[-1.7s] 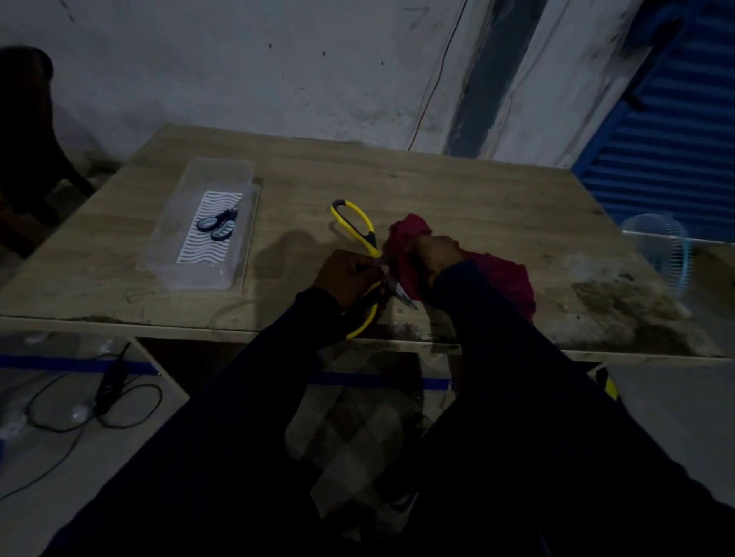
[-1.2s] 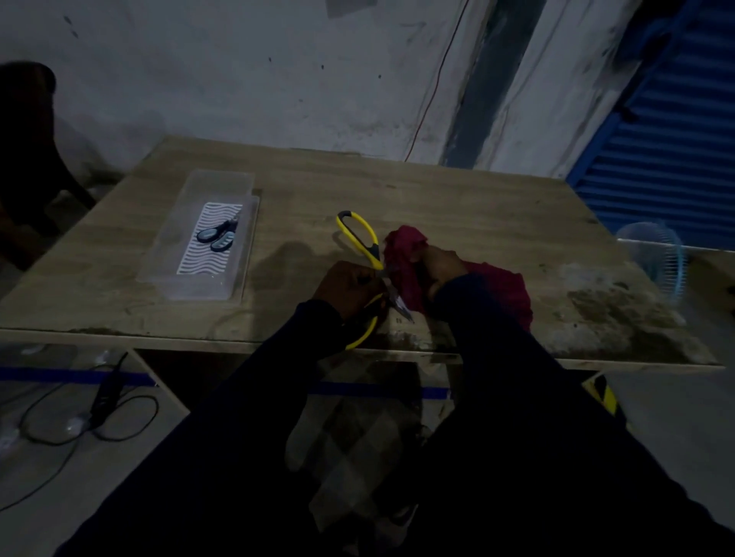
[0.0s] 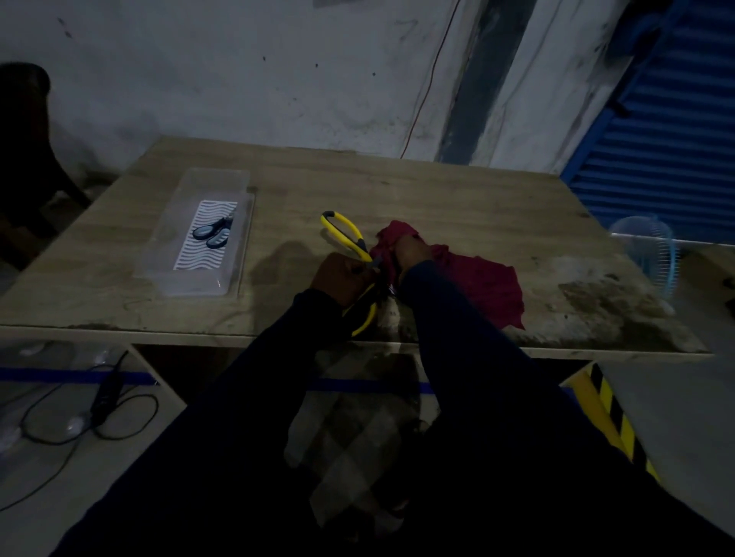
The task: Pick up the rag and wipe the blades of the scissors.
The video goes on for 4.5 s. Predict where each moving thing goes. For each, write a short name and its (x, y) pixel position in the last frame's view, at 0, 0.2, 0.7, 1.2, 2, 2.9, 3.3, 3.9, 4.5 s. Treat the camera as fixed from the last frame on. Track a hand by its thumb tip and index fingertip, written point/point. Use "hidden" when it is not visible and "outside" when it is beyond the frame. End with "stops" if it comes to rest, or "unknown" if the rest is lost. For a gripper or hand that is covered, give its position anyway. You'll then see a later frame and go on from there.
yellow-handled scissors: (370, 266) (371, 267) (367, 266) (372, 271) (375, 271) (374, 271) (377, 271) (376, 273) (359, 254)
left hand: (378, 265)/(368, 289) (378, 269)/(368, 289) (371, 269)/(368, 289) (374, 275)/(372, 292) (376, 277)/(377, 291) (377, 274)/(378, 292) (382, 274)/(382, 289) (379, 277)/(380, 290) (362, 259)/(365, 275)
right hand: (377, 239)/(384, 236) (403, 236)/(399, 234) (403, 257)/(393, 255) (402, 248)/(403, 246) (403, 258)/(397, 247) (411, 261)/(399, 247) (422, 255)/(416, 248) (407, 258)/(398, 250) (429, 272)/(417, 262)

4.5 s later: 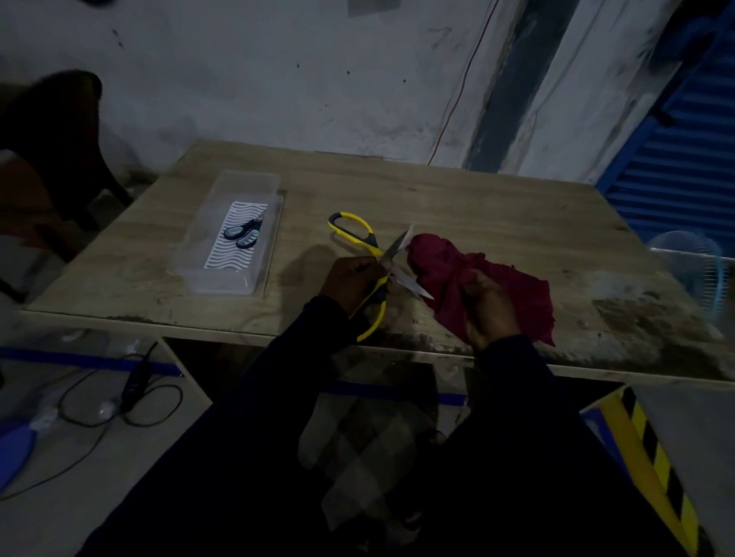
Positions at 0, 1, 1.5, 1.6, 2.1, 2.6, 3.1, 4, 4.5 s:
yellow-handled scissors: (384, 261) (396, 274) (391, 273) (397, 276) (396, 276) (397, 278) (394, 273) (382, 260) (385, 264)
dark red rag: (481, 281) (476, 288) (479, 291) (477, 291) (478, 292) (475, 295) (473, 293) (457, 292) (482, 299)
left hand: (386, 265)/(389, 283) (399, 284)/(396, 296) (393, 276)/(396, 293) (399, 277)/(399, 296) (399, 275)/(399, 294) (396, 282)/(395, 293) (397, 280)/(393, 295) (385, 265)/(385, 283) (390, 266)/(390, 283)
right hand: (454, 282)/(442, 271) (417, 279)/(419, 295) (419, 297)/(417, 302) (415, 301)/(420, 305) (407, 287)/(416, 301) (457, 318)/(444, 309) (453, 287)/(446, 290) (443, 257)/(431, 268) (405, 274)/(398, 265)

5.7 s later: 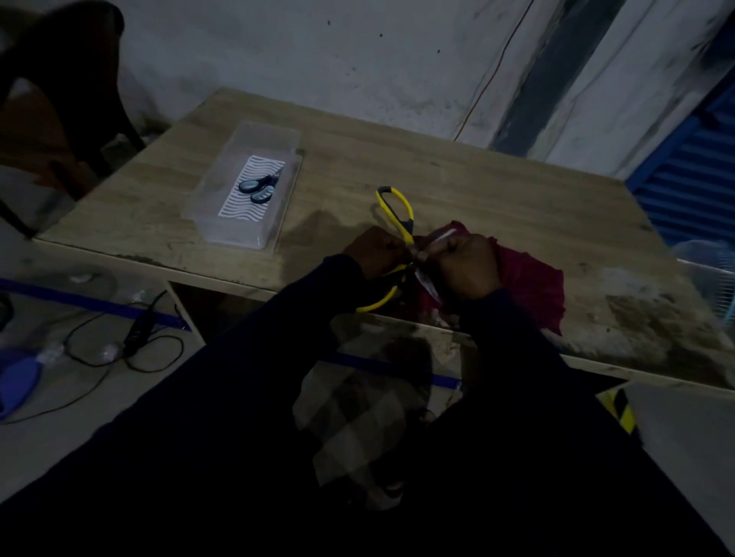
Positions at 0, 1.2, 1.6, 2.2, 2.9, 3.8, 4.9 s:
yellow-handled scissors: (412, 251) (402, 237) (398, 228) (401, 235) (404, 243) (403, 241) (414, 251)
left hand: (411, 255)/(406, 267) (394, 241)/(395, 251) (398, 233)/(399, 248) (404, 234)/(400, 256) (410, 241)/(398, 264) (406, 252)/(397, 267) (413, 254)/(411, 260)
right hand: (420, 258)/(422, 263) (455, 315)/(458, 316) (468, 276)/(464, 273) (411, 247)/(417, 249) (416, 261)/(418, 262) (416, 257)/(417, 261) (422, 256)/(423, 254)

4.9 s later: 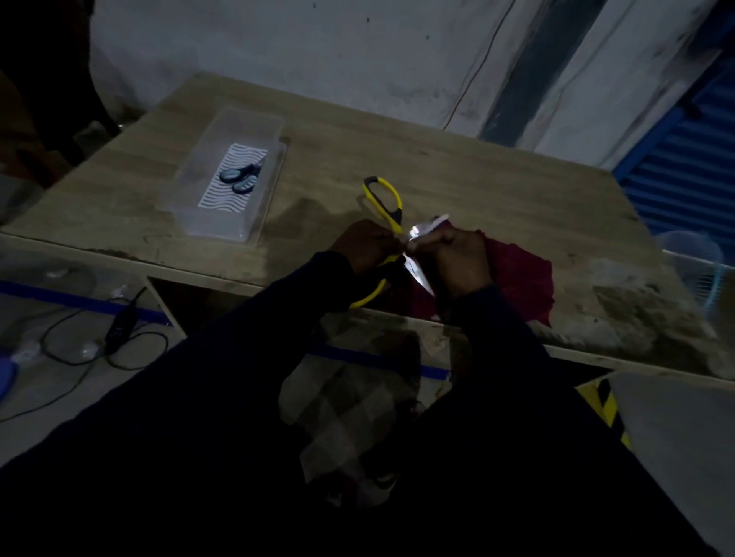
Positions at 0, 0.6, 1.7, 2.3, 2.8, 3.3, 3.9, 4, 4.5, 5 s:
yellow-handled scissors: (403, 242) (408, 249) (384, 212) (397, 200) (377, 201) (379, 206) (364, 194) (364, 197) (398, 207) (413, 230)
dark red rag: (494, 272) (494, 272) (494, 272) (494, 272) (494, 272) (494, 272) (465, 261) (462, 261) (483, 245) (506, 261)
left hand: (402, 246)/(400, 252) (402, 252)/(391, 268) (385, 216)/(387, 235) (400, 208)/(398, 217) (381, 201)/(380, 219) (374, 205)/(391, 221) (359, 179)/(378, 190) (359, 189)/(373, 192) (395, 205)/(401, 202) (413, 236)/(406, 245)
right hand: (411, 247)/(412, 246) (421, 286)/(426, 289) (406, 252)/(401, 243) (447, 239)/(447, 229) (402, 243)/(416, 267) (412, 240)/(409, 264) (477, 230)/(472, 229) (466, 244)/(465, 242) (474, 225)/(475, 212) (462, 227)/(450, 221)

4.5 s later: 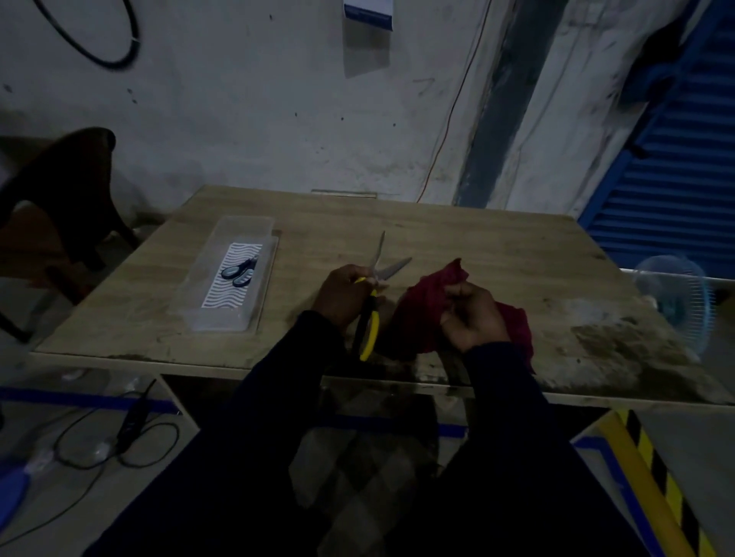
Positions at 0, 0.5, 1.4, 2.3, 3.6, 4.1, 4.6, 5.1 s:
yellow-handled scissors: (374, 285) (390, 303) (391, 319) (394, 326) stops
dark red rag: (450, 310) (470, 323) (468, 328) (465, 322) (470, 322) (470, 322) (468, 323) (458, 319)
left hand: (371, 283)/(376, 281) (392, 308)/(386, 317) (393, 317)/(386, 325) (399, 329)/(387, 343) (396, 330)/(387, 344) (396, 333)/(387, 344) (398, 326)/(388, 343) (397, 337)/(386, 353)
right hand: (442, 292)/(443, 279) (431, 295)/(421, 290) (398, 299)/(394, 300) (405, 303)/(399, 304) (411, 317)/(415, 315) (414, 305)/(411, 305) (412, 300)/(417, 299) (449, 299)/(449, 297)

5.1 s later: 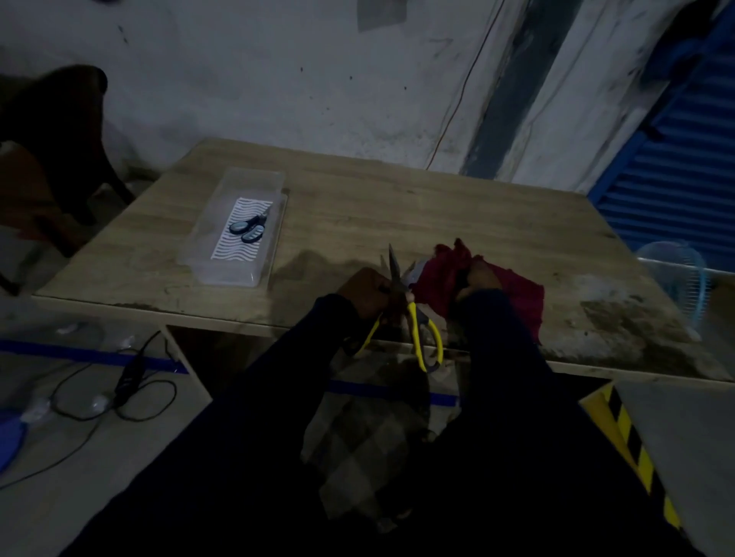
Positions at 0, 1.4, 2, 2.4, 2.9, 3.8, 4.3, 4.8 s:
right hand: (465, 264)/(463, 263) (456, 269)/(446, 269) (411, 278)/(420, 281) (411, 273)/(411, 277) (441, 265)/(444, 264) (410, 281)/(413, 282) (425, 268)/(426, 264) (454, 280)/(442, 264)

